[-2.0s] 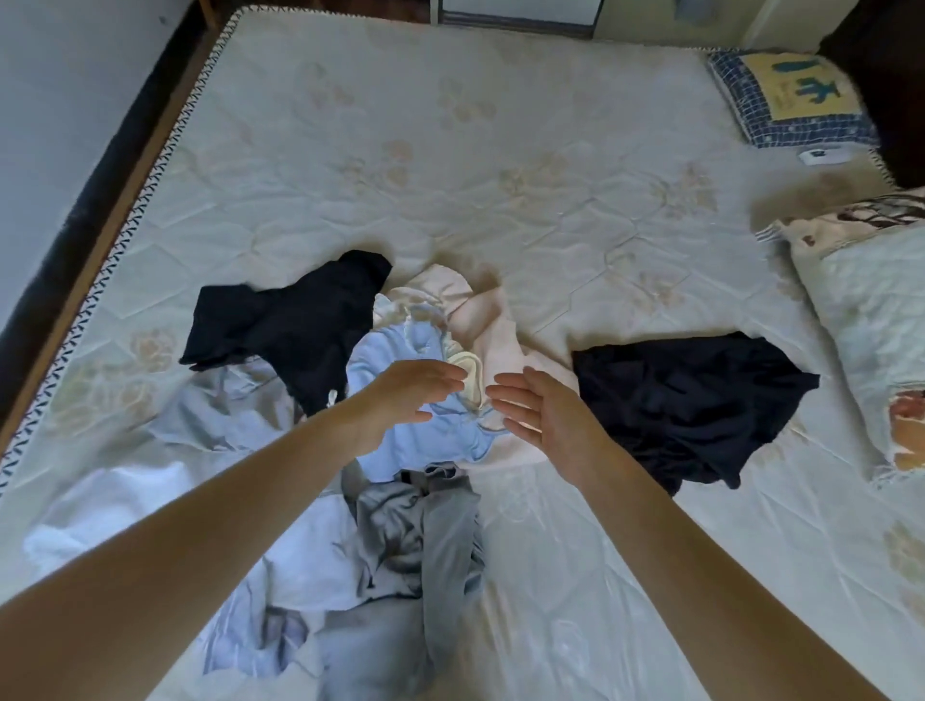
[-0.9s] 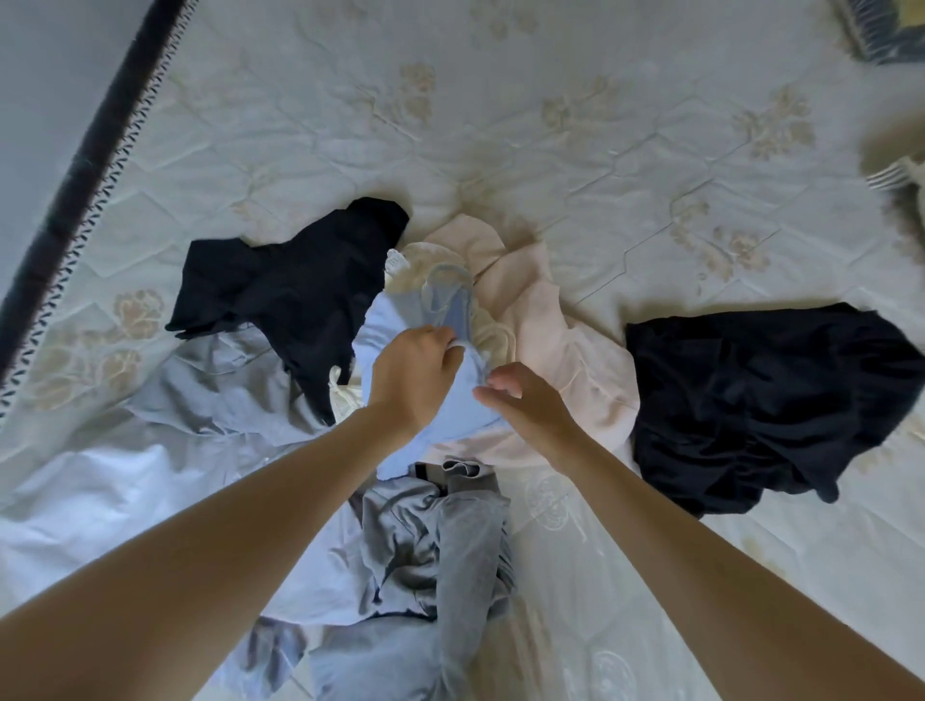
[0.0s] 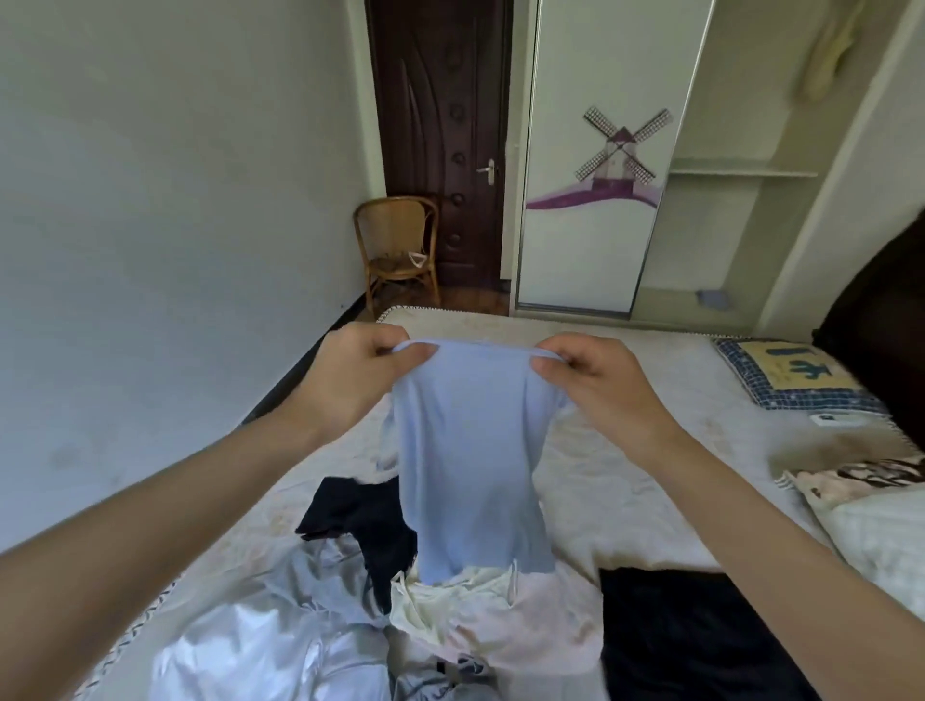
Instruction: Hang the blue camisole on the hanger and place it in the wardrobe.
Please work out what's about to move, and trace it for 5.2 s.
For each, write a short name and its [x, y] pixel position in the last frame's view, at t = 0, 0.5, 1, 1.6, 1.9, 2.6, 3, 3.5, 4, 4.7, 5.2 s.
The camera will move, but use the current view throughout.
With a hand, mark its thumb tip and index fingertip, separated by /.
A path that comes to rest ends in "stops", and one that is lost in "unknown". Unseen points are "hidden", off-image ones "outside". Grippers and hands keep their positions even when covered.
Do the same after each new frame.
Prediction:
light blue camisole: [470, 455] [148, 469] outside hidden outside outside outside outside outside outside [86, 203]
left hand: [431, 345]/[386, 376] outside unknown
right hand: [536, 362]/[531, 372] [179, 237]/[164, 254] outside unknown

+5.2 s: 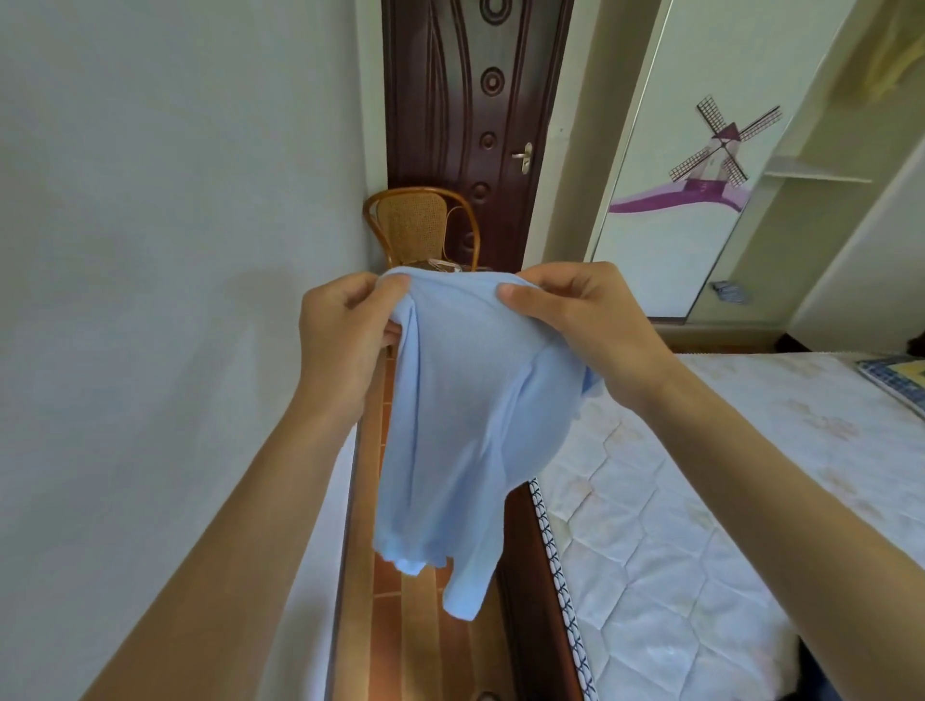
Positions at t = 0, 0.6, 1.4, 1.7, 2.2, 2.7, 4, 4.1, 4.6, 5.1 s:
light blue camisole: [462, 422] [490, 215] [448, 175] [450, 174] [459, 158] [458, 164] [422, 200] [420, 209] [413, 249] [403, 267]
left hand: [401, 273]/[409, 299] [443, 139]/[450, 160] [438, 129]/[442, 141] [431, 138]/[430, 144] [443, 130]/[439, 137] [444, 138]/[442, 144] [415, 180]/[411, 197] [413, 188]/[410, 207] [404, 238]/[405, 241] [406, 261]/[405, 262]
right hand: [503, 287]/[496, 298] [503, 144]/[498, 149] [461, 133]/[458, 139] [462, 140]/[459, 143] [470, 135]/[467, 138] [468, 140]/[466, 140] [429, 200]/[428, 203] [426, 209]/[426, 213] [420, 244]/[427, 252] [425, 281]/[429, 283]

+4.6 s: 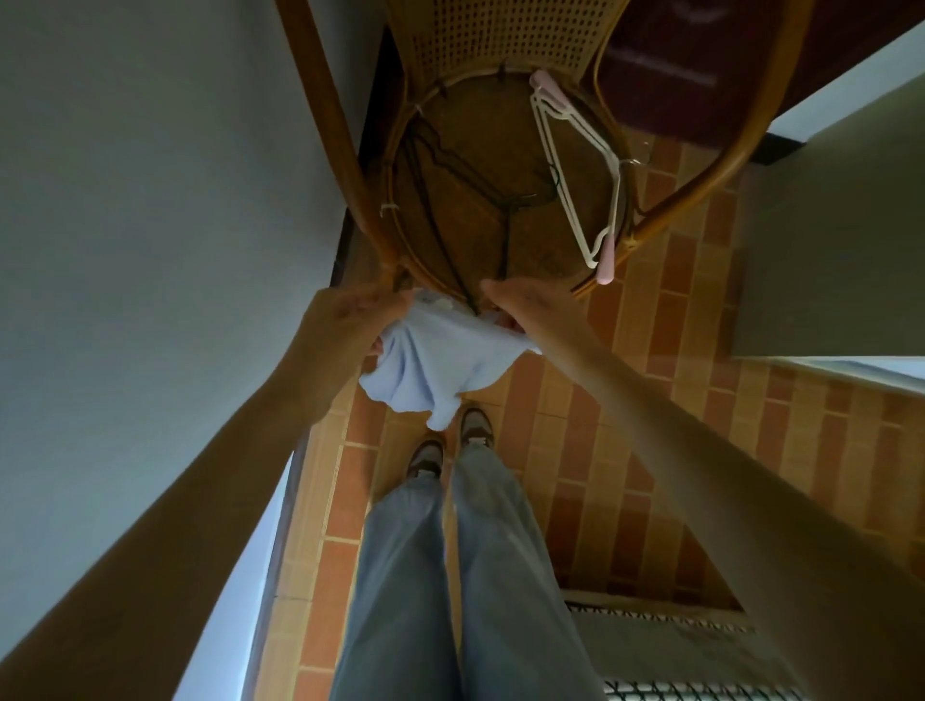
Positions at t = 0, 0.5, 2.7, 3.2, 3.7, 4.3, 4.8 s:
light blue camisole: [437, 358] [393, 356] [446, 369] [451, 365] [438, 374] [433, 357] [436, 364]
dark green wire hanger: [470, 210] [470, 210] [470, 234] [470, 233] [467, 228] [478, 215] [484, 214]
left hand: [401, 294]/[404, 321] [415, 304]/[408, 324] [449, 338]/[445, 356] [452, 339]/[446, 355] [437, 346]/[433, 369] [436, 348]/[433, 369] [440, 338]/[435, 355]
right hand: [486, 283]/[504, 324] [487, 282]/[498, 293] [510, 309]/[500, 314] [515, 317]/[504, 317] [480, 310]/[493, 322] [499, 306]/[500, 316] unknown

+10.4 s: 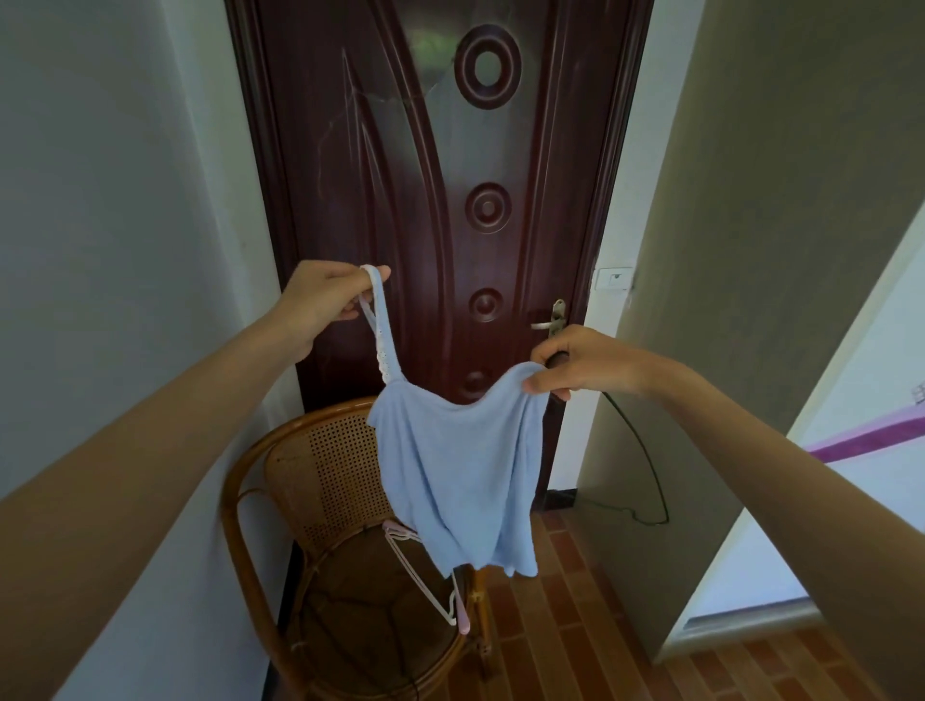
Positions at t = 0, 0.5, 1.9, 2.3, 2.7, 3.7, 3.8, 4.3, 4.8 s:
light blue camisole: [462, 465] [356, 553] [410, 503] [467, 478] [530, 463] [500, 443] [494, 446] [475, 448] [469, 434]
dark green wire hanger: [607, 455] [578, 449] [509, 434] [538, 397] [586, 385] [604, 403] [602, 406] [598, 413] [596, 414]
left hand: [386, 272]/[381, 295] [423, 303]/[427, 323] [414, 340]/[417, 334] [420, 456]/[408, 434] [506, 506]/[490, 511] [407, 427]/[409, 432] [398, 420]/[405, 425] [427, 398]/[410, 398] [414, 390]/[387, 406]
right hand: [524, 385]/[551, 394] [502, 339]/[498, 347] [448, 256]/[451, 282] [492, 205]/[489, 236] [542, 188]/[539, 224] [588, 208]/[579, 238] [586, 207]/[577, 236] [592, 214]/[581, 243] [591, 215]/[579, 243]

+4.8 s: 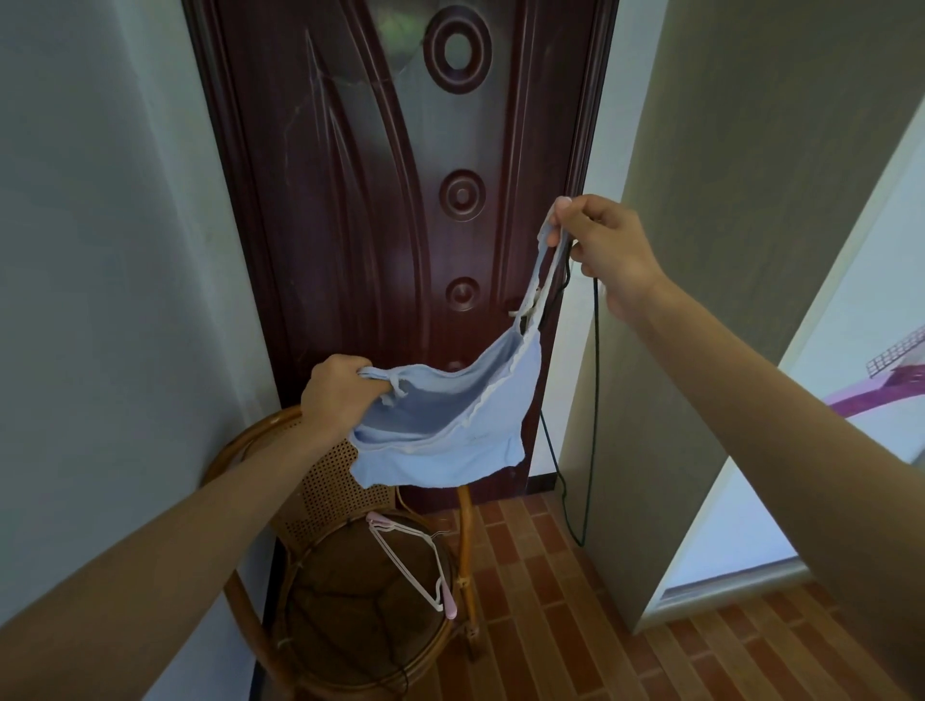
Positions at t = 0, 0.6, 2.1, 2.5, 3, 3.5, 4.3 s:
light blue camisole: [448, 422] [486, 479] [415, 513] [326, 496] [386, 492] [354, 493] [370, 522]
dark green wire hanger: [572, 397] [586, 427] [610, 422] [509, 367] [490, 315] [480, 265] [454, 269]
left hand: [392, 380]/[365, 397] [404, 347]/[377, 391] [398, 329]/[397, 345] [358, 334]/[370, 331] [338, 344]/[349, 328] [373, 355]/[378, 330] [344, 303]/[353, 319]
right hand: [563, 200]/[552, 228] [557, 244]/[551, 266] [553, 284]/[542, 296] [580, 250]/[563, 250] [631, 221]/[633, 212] [652, 213]/[664, 207] [613, 254]/[620, 249]

